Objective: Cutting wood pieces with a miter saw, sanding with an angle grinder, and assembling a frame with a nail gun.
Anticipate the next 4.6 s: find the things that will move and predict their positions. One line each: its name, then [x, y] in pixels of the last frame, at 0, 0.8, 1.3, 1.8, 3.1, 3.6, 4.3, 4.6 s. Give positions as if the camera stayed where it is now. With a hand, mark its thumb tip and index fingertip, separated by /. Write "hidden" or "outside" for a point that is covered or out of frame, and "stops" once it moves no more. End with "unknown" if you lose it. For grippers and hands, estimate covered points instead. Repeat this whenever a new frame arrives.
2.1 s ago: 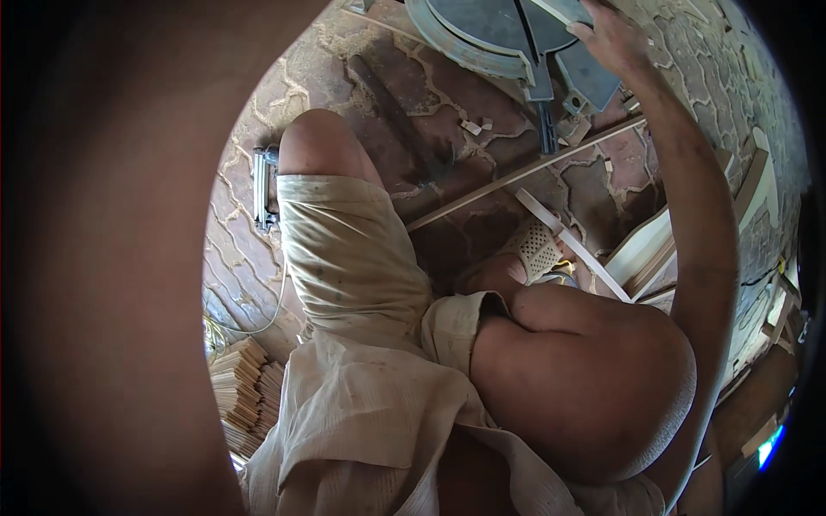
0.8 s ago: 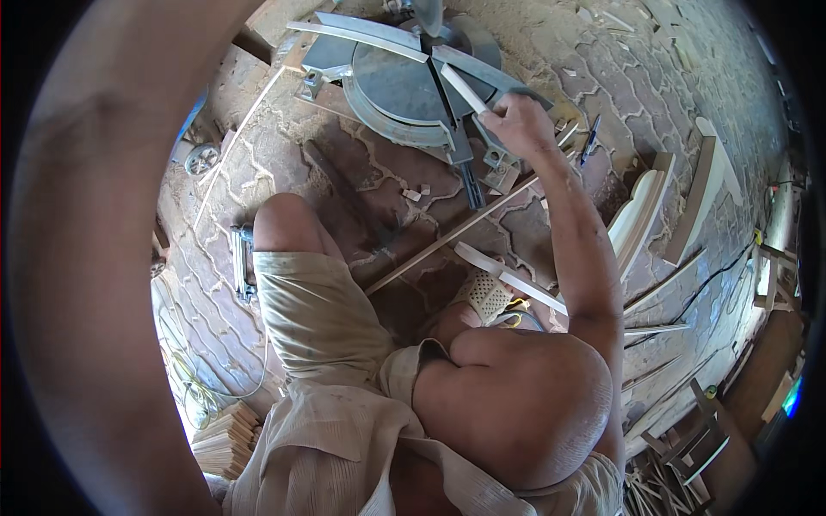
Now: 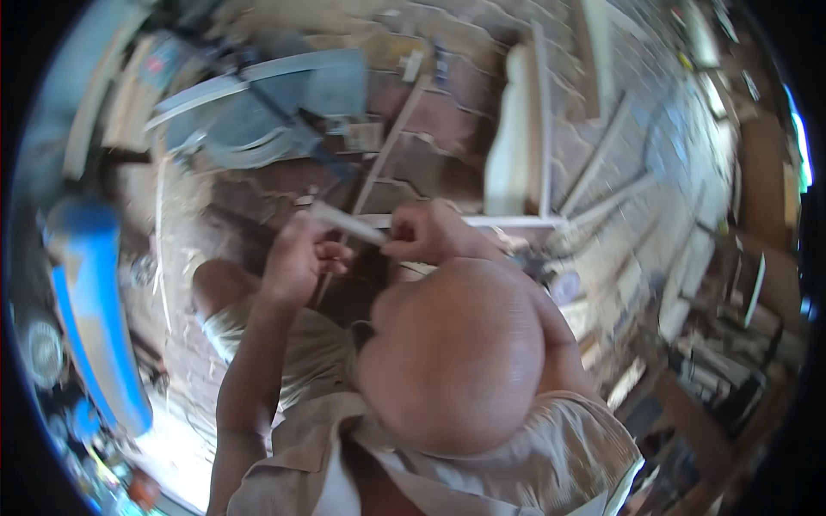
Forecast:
short wooden moulding strip: [348, 223] [479, 205] [500, 215] [508, 215] [516, 186] hidden hidden hidden
carved wooden bracket frame: [516, 161] [516, 161] [525, 167] [525, 170] [543, 152] [673, 205] [646, 334] [631, 320]
left hand: [317, 216]/[337, 231] [467, 207]/[464, 209] [476, 206]/[469, 209] [484, 203]/[478, 204] [303, 310]/[260, 291] [336, 271]/[359, 203] [449, 492]/[411, 476] [431, 488]/[439, 514]
right hand: [395, 246]/[406, 236] [531, 214]/[541, 201] [530, 220]/[546, 197] [501, 237]/[505, 212] [593, 126]/[570, 112] [787, 231]/[732, 89] [615, 296]/[626, 222] [586, 279]/[590, 223]

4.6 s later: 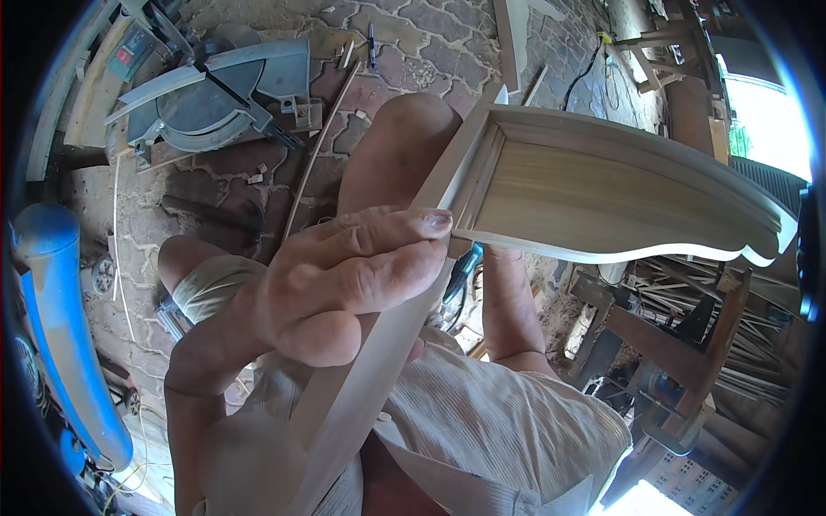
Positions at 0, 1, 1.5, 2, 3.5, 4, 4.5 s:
short wooden moulding strip: hidden hidden hidden [449, 157] hidden hidden [435, 171]
carved wooden bracket frame: [542, 191] [505, 137] [526, 133] [515, 112] [497, 177] [472, 196] [502, 138]
left hand: [419, 344]/[433, 279] [359, 314]/[225, 147] [341, 312]/[229, 162] [298, 273]/[212, 102] [392, 338]/[354, 360] [347, 278]/[313, 297] [374, 208]/[372, 192]
right hand: [506, 195]/[502, 154] [462, 163]/[536, 119] [456, 171]/[538, 117] [509, 147]/[552, 99] [586, 153]/[577, 110] [598, 154]/[557, 147] [572, 155]/[581, 108]

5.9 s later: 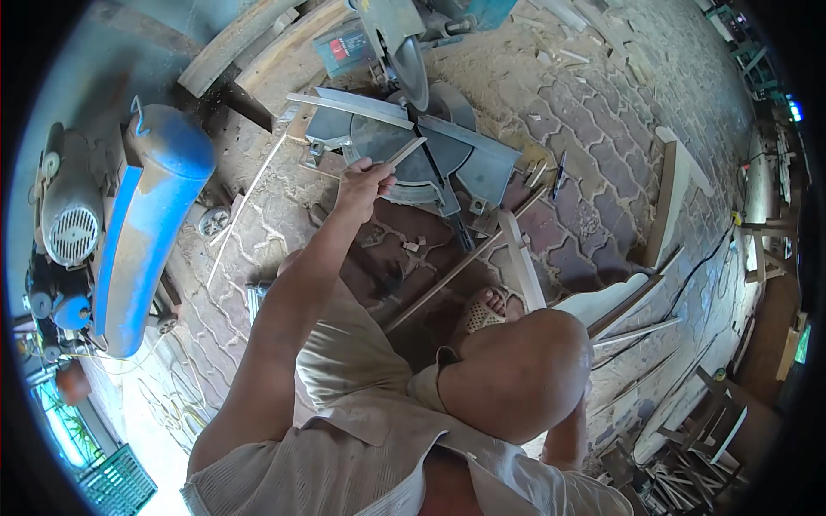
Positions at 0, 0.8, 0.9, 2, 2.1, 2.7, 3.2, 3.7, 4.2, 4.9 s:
short wooden moulding strip: [403, 154] [380, 140] [379, 137] [398, 126] [378, 134] [396, 126] stops
carved wooden bracket frame: [594, 310] [577, 298] stops
miter saw with teal handle: [410, 103] [402, 110] [401, 108] [436, 98] [414, 108] [440, 114] [461, 120] [459, 128] [462, 136] [466, 140]
left hand: [385, 164]/[383, 168] [363, 145]/[357, 149] [362, 144]/[355, 146] [384, 135]/[383, 134] [371, 141]/[368, 140] [384, 135]/[373, 136] stops
right hand: [581, 326]/[576, 333] [445, 247]/[460, 238] [446, 247]/[460, 238] outside outside unknown

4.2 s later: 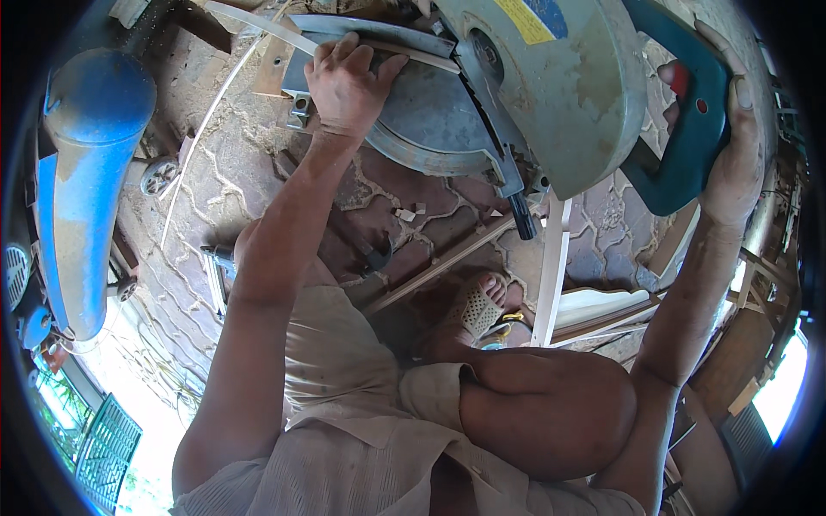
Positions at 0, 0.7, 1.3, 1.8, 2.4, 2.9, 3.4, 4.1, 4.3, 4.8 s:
short wooden moulding strip: [412, 53] [418, 54] [421, 54] [423, 57] [433, 58] [422, 57] [412, 55] [426, 60] stops
left hand: [402, 61]/[372, 57] [405, 60]/[375, 57] [404, 60]/[373, 57] [418, 62]/[382, 53] [421, 62]/[383, 47] [410, 63]/[371, 49] [381, 87]/[352, 104] [405, 60]/[367, 56] stops
right hand: [738, 88]/[695, 29] [746, 98]/[702, 48] [745, 99]/[702, 49] [741, 94]/[694, 59] [747, 69]/[703, 36] [739, 65]/[695, 27] [751, 64]/[704, 21] [758, 75]/[700, 13] [750, 91]/[698, 27] [720, 151]/[686, 81]

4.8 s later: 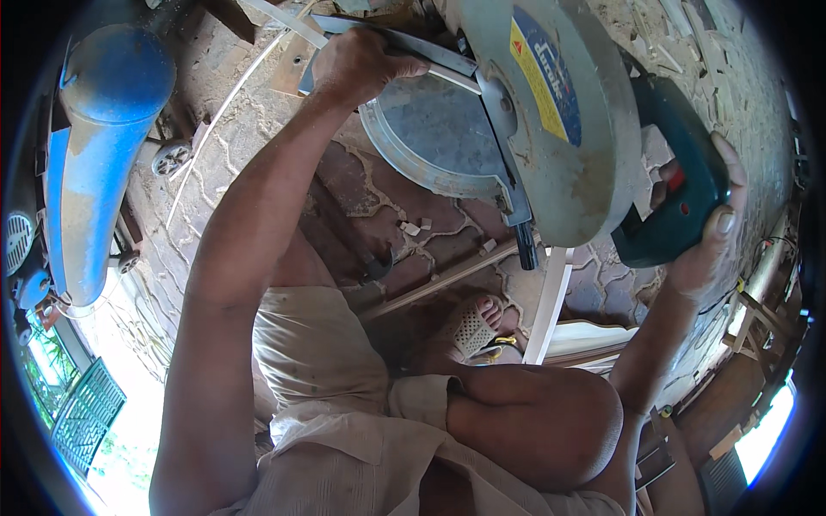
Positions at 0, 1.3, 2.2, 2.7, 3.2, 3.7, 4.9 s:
short wooden moulding strip: [444, 74] [470, 139] [546, 341] [543, 353] [545, 342] hidden hidden
carved wooden bracket frame: [578, 343] [578, 343] [578, 343] [576, 338] [572, 333] [585, 344] [628, 473]
miter saw with teal handle: [519, 110] [492, 73] stops
left hand: [424, 72]/[387, 61] [425, 144]/[427, 143] [539, 332]/[539, 327] [540, 343]/[538, 340] [555, 316]/[551, 309] [570, 383]/[562, 344] outside
right hand: [732, 209]/[708, 128] [626, 276]/[625, 257] [550, 351]/[551, 342] [522, 360]/[544, 356] [543, 352]/[537, 351] [571, 367]/[569, 349] [637, 479]/[654, 474]

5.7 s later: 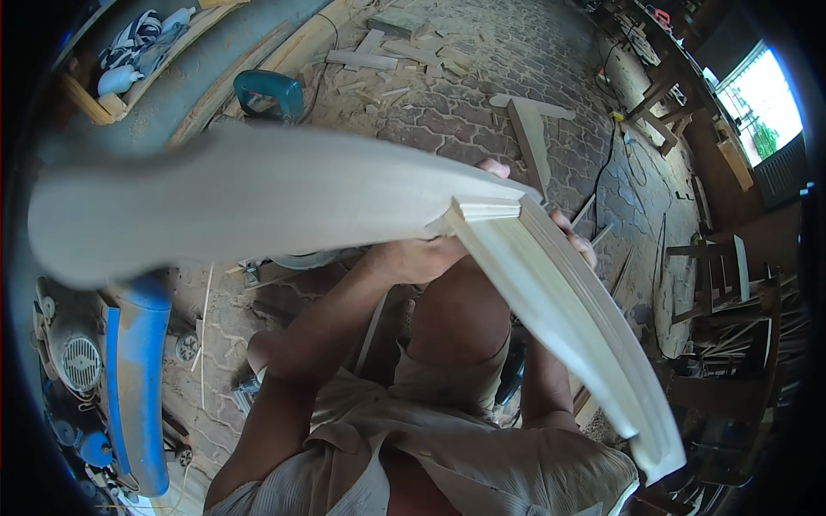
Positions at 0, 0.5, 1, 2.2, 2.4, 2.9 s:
short wooden moulding strip: hidden [458, 196] [472, 207] [475, 217] [480, 217] hidden
carved wooden bracket frame: [516, 258] [521, 218] [532, 231] [528, 242] [535, 246] [604, 212]
left hand: [484, 230]/[495, 178] [466, 209]/[467, 200] [482, 224]/[484, 210] [496, 242]/[502, 202] [496, 239]/[500, 204] [352, 299]/[355, 279]
right hand: [563, 257]/[565, 221] [504, 239]/[507, 226] [482, 246]/[487, 234] [504, 253]/[551, 225] [502, 255]/[522, 232] [564, 251]/[565, 247]

